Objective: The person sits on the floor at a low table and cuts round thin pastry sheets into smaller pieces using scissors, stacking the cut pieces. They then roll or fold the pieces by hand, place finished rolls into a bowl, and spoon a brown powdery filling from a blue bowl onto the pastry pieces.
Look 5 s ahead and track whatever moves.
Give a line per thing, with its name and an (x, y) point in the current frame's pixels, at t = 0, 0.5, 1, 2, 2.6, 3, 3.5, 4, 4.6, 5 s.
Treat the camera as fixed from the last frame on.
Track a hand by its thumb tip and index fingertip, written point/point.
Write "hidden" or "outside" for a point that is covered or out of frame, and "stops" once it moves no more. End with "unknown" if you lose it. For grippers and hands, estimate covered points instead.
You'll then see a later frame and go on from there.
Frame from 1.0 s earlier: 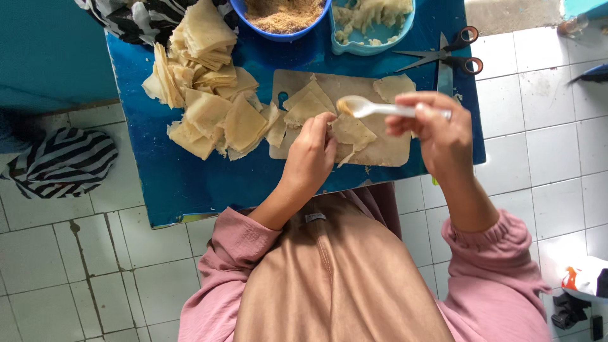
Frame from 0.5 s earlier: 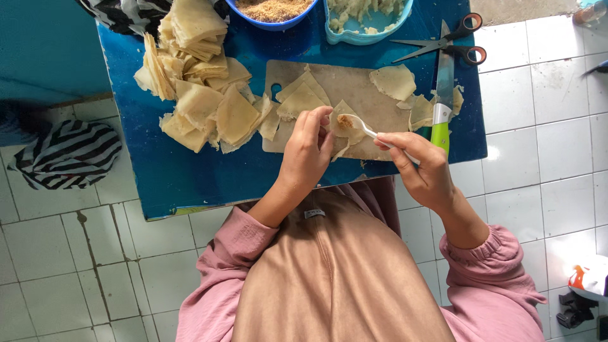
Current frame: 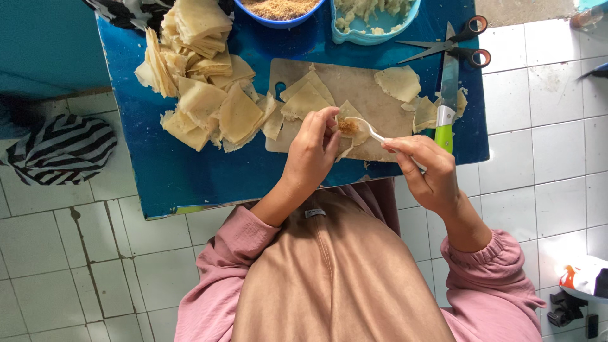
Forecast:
white plastic spoon: (374, 135) (396, 83) hidden hidden hidden hidden hidden hidden hidden hidden
thin pastry piece: (350, 128) (355, 127) (356, 127) (348, 127) (346, 119) (347, 122) (345, 119) (348, 123) (345, 117) (347, 116)
left hand: (339, 135)/(337, 109) (344, 127)/(342, 114) (349, 130)/(345, 127) (346, 134)/(346, 118) (342, 139)/(343, 129) (341, 124)/(338, 121) (333, 145)/(344, 128) (343, 123)/(342, 119) (331, 139)/(339, 126) (338, 125)/(336, 118)
right hand: (400, 151)/(391, 141) (438, 87)/(426, 78) (370, 7)/(384, 5) (361, 139)/(354, 132) (352, 131)/(353, 127) (336, 142)/(347, 131) (349, 127)/(354, 127) (358, 141)/(353, 127) (351, 127)/(355, 126) (355, 127)/(351, 124)

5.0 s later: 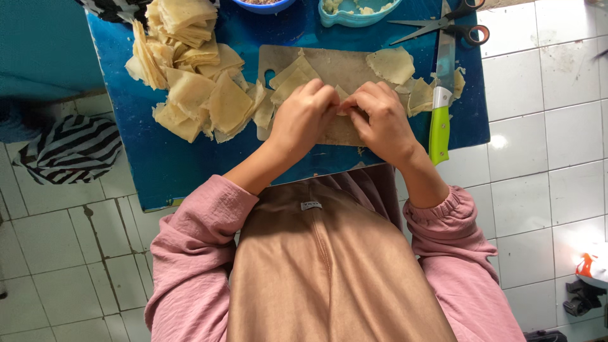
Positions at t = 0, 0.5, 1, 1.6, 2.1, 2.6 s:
thin pastry piece: (342, 101) (341, 99) (340, 98) (339, 96) (339, 96) (332, 92)
left hand: (333, 111)/(331, 103) (334, 112)/(334, 104) (337, 110)/(337, 102) (335, 104)/(335, 92) (328, 108)/(334, 98) (319, 91)/(323, 73)
right hand: (351, 112)/(346, 109) (346, 119)/(346, 109) (348, 113)/(348, 102) (343, 109)/(346, 103) (347, 106)/(345, 97) (343, 101)/(340, 85)

